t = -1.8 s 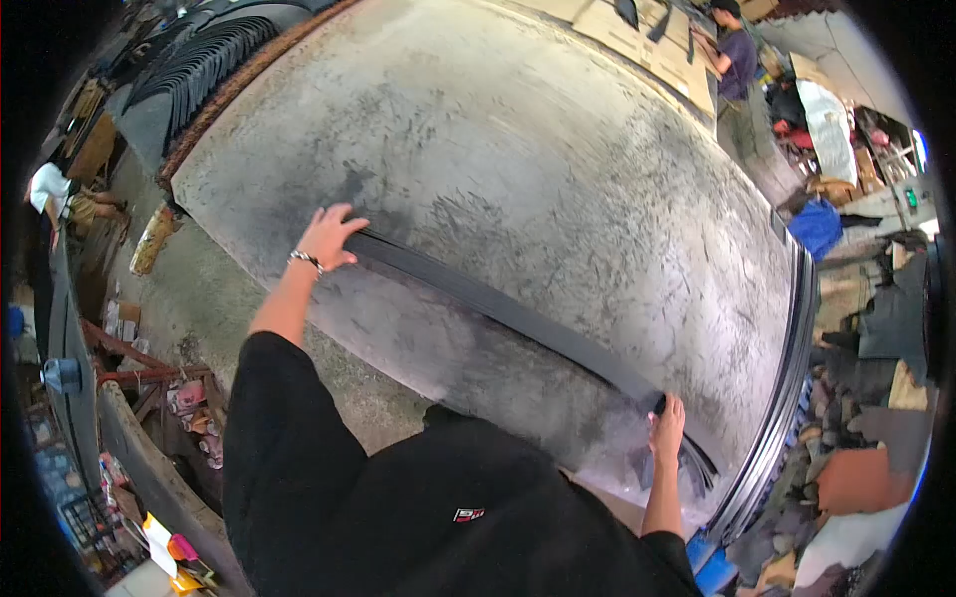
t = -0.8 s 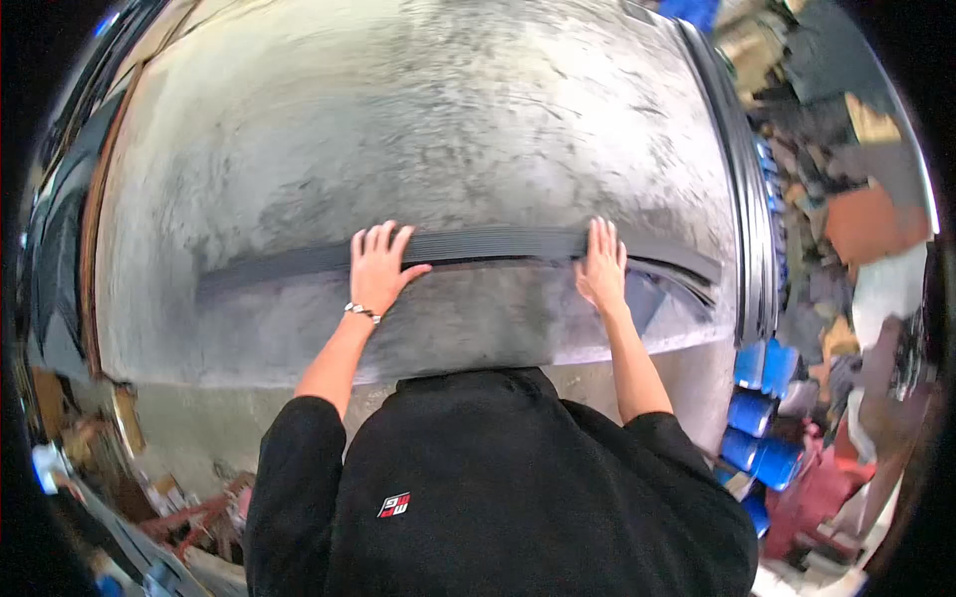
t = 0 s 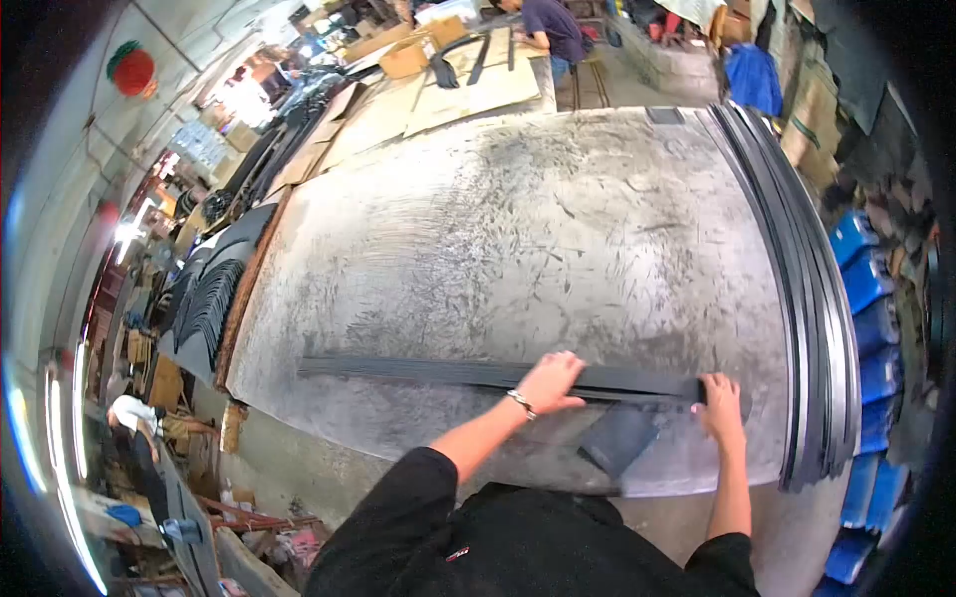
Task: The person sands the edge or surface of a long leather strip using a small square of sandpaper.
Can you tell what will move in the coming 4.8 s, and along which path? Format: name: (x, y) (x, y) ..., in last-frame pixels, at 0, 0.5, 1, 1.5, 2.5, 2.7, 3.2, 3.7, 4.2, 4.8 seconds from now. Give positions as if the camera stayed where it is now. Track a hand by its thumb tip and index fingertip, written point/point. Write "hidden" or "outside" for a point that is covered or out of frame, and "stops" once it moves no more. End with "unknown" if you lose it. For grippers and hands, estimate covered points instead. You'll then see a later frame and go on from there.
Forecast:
bundle of long black leather strips: (505, 375) (523, 375) (526, 375) (525, 373) (567, 382) (570, 384) (563, 381) (569, 381) (563, 380) (562, 378)
small square of sandpaper: (617, 439) (617, 439) (617, 439) (617, 439) (617, 439) (617, 439) (617, 439) (625, 442) (725, 429) (741, 387)
left hand: (581, 401)/(581, 363) (624, 395)/(622, 359) (623, 401)/(623, 364) (633, 398)/(625, 354) (631, 401)/(631, 362) stops
right hand: (694, 411)/(702, 376) (694, 409)/(703, 375) (690, 412)/(702, 372) (689, 387)/(703, 359) (730, 406)/(737, 374) (732, 399)/(739, 365) (724, 399)/(736, 359) (583, 473)/(613, 431) (698, 459)/(719, 427) (713, 389)/(733, 368)

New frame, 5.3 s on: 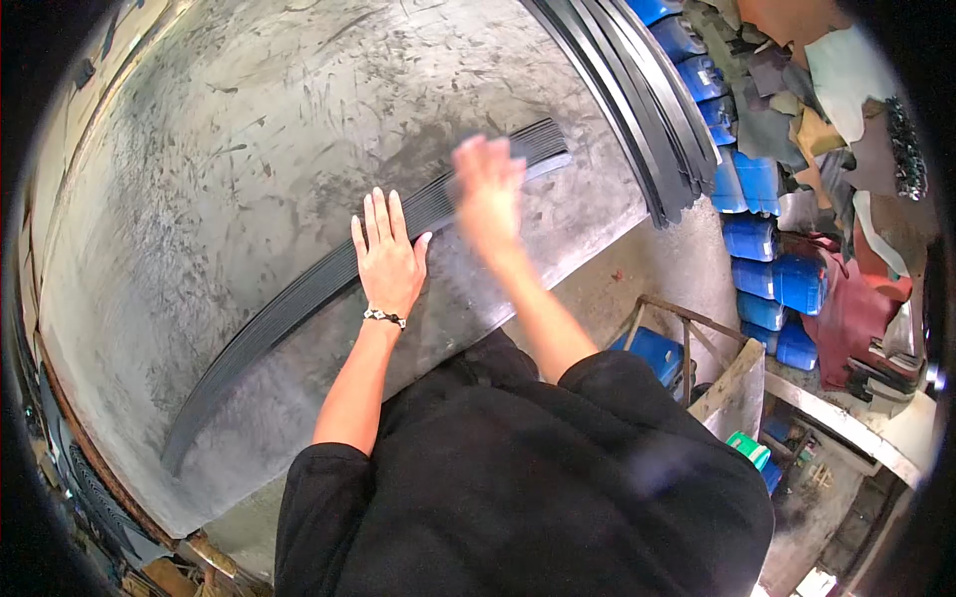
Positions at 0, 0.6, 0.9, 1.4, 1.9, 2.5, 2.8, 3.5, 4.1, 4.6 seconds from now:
small square of sandpaper: (481, 161) (547, 128) (534, 138) (502, 147) (466, 181) (503, 160) (561, 139) (563, 136) (483, 170) (489, 160)
left hand: (426, 233)/(391, 192) (426, 233)/(389, 193) (428, 231)/(390, 191) (425, 231)/(388, 191) (426, 231)/(389, 192) (426, 232)/(386, 193) (425, 229)/(387, 189) (426, 233)/(390, 193) (426, 233)/(387, 192) (323, 303)/(282, 267)
right hand: (464, 183)/(467, 149) (528, 141)/(528, 116) (517, 171)/(512, 133) (491, 174)/(492, 137) (463, 222)/(444, 190) (488, 193)/(490, 154) (542, 169)/(544, 132) (537, 171)/(535, 138) (466, 201)/(464, 156) (453, 181)/(457, 159)

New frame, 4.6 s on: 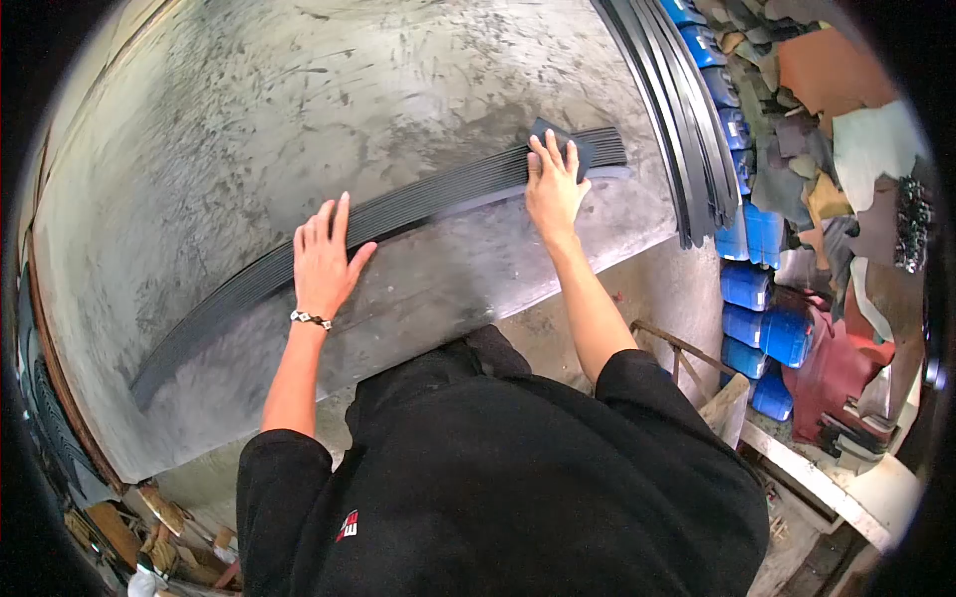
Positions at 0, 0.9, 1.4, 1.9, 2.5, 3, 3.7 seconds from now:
bundle of long black leather strips: (370, 218) (356, 221) (358, 220) (359, 220) (359, 220) (307, 247) (267, 271)
small square of sandpaper: (559, 149) (543, 161) (575, 157) (480, 180) (417, 207) (440, 185) (479, 173)
left hand: (373, 240)/(343, 192) (370, 239)/(337, 192) (374, 241)/(334, 189) (374, 242)/(335, 190) (375, 241)/(335, 190) (289, 250)/(274, 232) (232, 268)/(229, 276)
right hand: (527, 157)/(534, 139) (510, 187)/(510, 159) (548, 173)/(552, 149) (479, 204)/(477, 178) (420, 250)/(405, 218) (428, 219)/(420, 192) (427, 181)/(450, 162)

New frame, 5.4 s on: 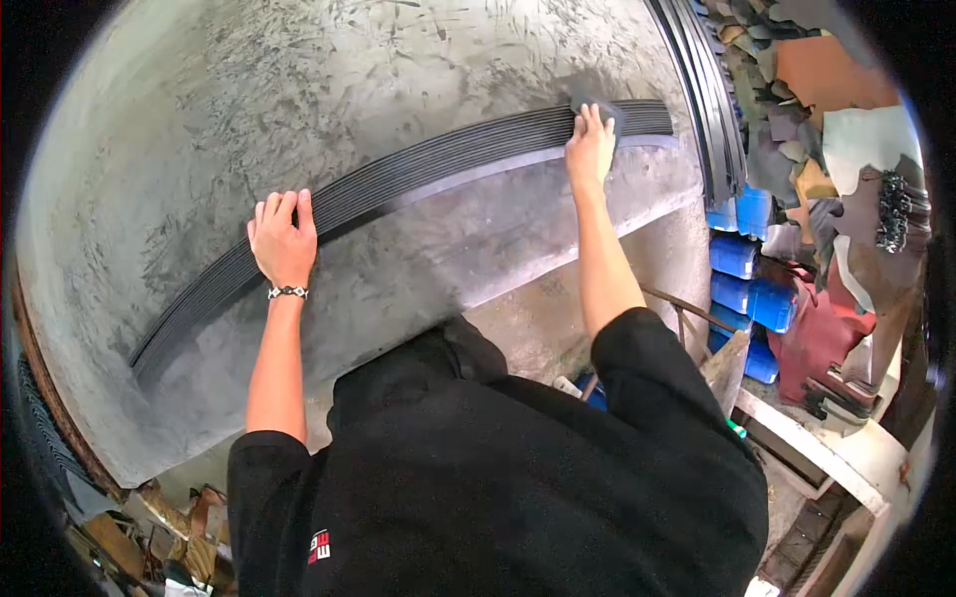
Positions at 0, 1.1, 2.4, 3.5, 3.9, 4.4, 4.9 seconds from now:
bundle of long black leather strips: (396, 175) (384, 178) (339, 206) (383, 180) (387, 179) (400, 169) (393, 174)
small square of sandpaper: (595, 107) (542, 156) (524, 142) (521, 150) (506, 150) (397, 195) (427, 176)
right hand: (555, 128)/(558, 110) (479, 244)/(511, 162) (503, 164)/(504, 142) (494, 174)/(495, 139) (484, 178)/(489, 143) (385, 233)/(371, 197) (416, 222)/(397, 194)

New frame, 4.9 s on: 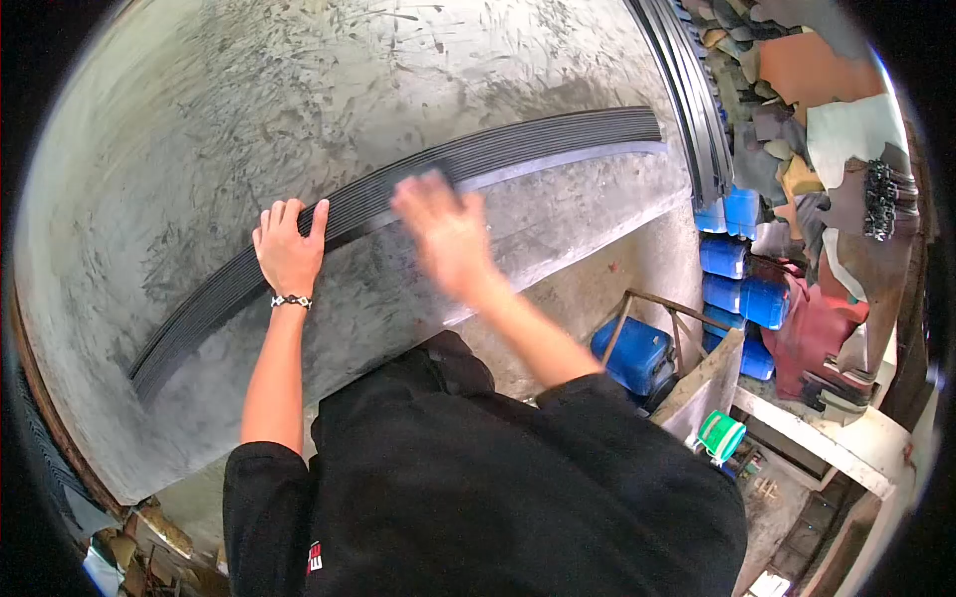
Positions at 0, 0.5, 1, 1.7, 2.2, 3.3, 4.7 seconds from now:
bundle of long black leather strips: (396, 182) (363, 200) (313, 228) (248, 269) (268, 255) (263, 259) (236, 283)
small square of sandpaper: (430, 184) (507, 148) (517, 141) (275, 238) (417, 191) (383, 207) (273, 250)
left hand: (324, 202)/(301, 212) (303, 204)/(298, 214) (215, 261)/(213, 271) (210, 271)/(209, 281) (207, 268)/(210, 280) (144, 340)/(146, 345) (142, 341)/(147, 349)
right hand: (419, 229)/(401, 202) (489, 176)/(484, 142) (484, 162)/(487, 133) (286, 283)/(258, 255) (404, 222)/(394, 187) (365, 239)/(359, 212) (249, 282)/(253, 253)

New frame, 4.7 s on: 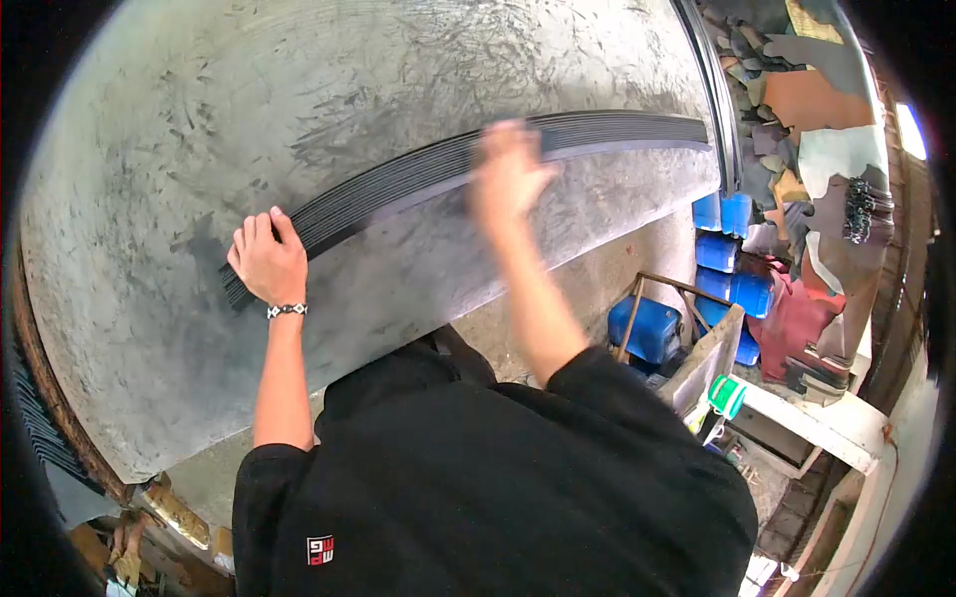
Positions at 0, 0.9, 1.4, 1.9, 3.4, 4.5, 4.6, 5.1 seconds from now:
bundle of long black leather strips: (471, 157) (510, 142) (493, 145) (477, 149) (387, 184) (405, 183) stops
small square of sandpaper: (508, 142) (625, 128) (583, 118) (566, 122) (517, 141) (279, 254) (370, 183) (448, 147)
left hand: (276, 208)/(272, 225) (272, 210)/(269, 222) (272, 212)/(268, 226) (270, 212)/(269, 225) (235, 268)/(230, 247) stops
right hand: (463, 165)/(471, 142) (638, 129)/(650, 122) (552, 149)/(543, 123) (530, 145)/(536, 125) (489, 166)/(494, 153) (306, 291)/(290, 260) (381, 235)/(366, 205) (441, 201)/(429, 170)

